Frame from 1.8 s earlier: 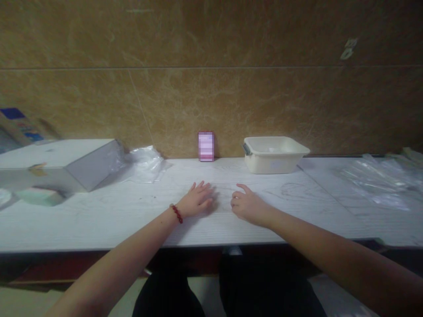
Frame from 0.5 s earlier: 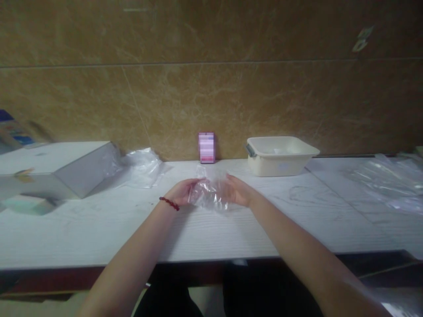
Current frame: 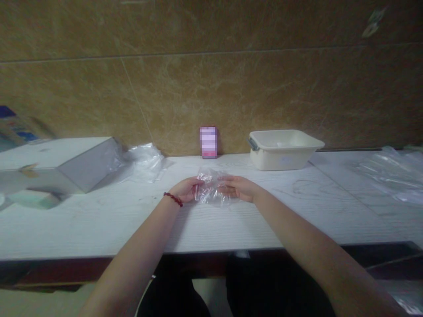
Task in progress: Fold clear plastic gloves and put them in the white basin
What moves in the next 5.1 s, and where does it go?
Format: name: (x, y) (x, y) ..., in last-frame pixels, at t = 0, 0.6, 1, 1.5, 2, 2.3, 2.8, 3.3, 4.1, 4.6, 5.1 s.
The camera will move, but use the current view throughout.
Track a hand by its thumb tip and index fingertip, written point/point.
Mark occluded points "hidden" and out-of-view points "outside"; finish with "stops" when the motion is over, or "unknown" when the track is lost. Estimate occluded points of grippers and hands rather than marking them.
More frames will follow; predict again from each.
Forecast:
clear plastic glove: (213, 188) (215, 184) (215, 186) (217, 186) (217, 174) (218, 173) (219, 174) (218, 186) (225, 190) (228, 190) (223, 192)
left hand: (204, 183)/(208, 179) (204, 180)/(207, 175) (198, 174)/(203, 174) (207, 183)/(210, 176) (205, 178)/(205, 168) (207, 180)/(207, 169) (209, 184)/(209, 170) (210, 193)/(211, 180) (221, 198)/(224, 192) (221, 201)/(228, 190) (221, 200)/(224, 185)
right hand: (223, 183)/(218, 180) (225, 179)/(222, 178) (230, 184)/(230, 180) (228, 180)/(228, 178) (225, 176)/(226, 170) (225, 180)/(229, 167) (231, 179)/(233, 163) (229, 181)/(230, 174) (212, 186)/(209, 175) (212, 187)/(215, 178) (220, 189)/(221, 179)

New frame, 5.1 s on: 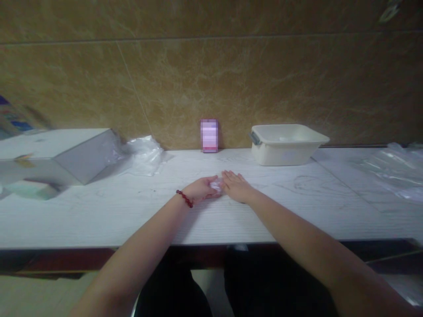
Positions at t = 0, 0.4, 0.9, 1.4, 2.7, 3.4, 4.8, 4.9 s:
clear plastic glove: (223, 186) (224, 185) (223, 193) (223, 187) (264, 130) hidden hidden hidden
left hand: (221, 194)/(225, 179) (220, 194)/(222, 177) (213, 200)/(225, 182) (214, 185)/(214, 169) (204, 168)/(203, 167) stops
right hand: (220, 183)/(221, 173) (228, 184)/(228, 174) (224, 176)/(223, 183) (223, 180)/(224, 181) (269, 127)/(268, 128) unknown

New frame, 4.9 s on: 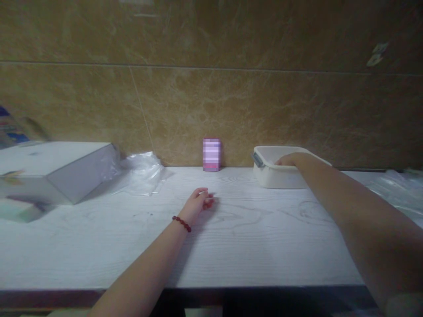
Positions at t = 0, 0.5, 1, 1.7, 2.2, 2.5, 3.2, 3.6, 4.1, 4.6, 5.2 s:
clear plastic glove: hidden hidden hidden hidden hidden hidden (143, 167) (133, 159) (189, 168) (217, 199) (220, 203)
left hand: (208, 192)/(207, 191) (207, 191)/(207, 190) (205, 190)/(206, 191) (200, 191)/(199, 192) (161, 177)/(161, 174) (161, 173)/(158, 172) (144, 164)/(143, 167) (132, 151)/(129, 152) (179, 163)/(177, 164) (206, 187)/(204, 187) (211, 190)/(210, 191)

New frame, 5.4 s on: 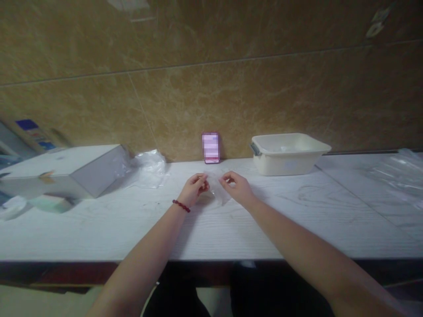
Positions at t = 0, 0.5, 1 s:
right hand: (221, 181)/(221, 181) (214, 194)/(213, 194) (218, 186)/(216, 179)

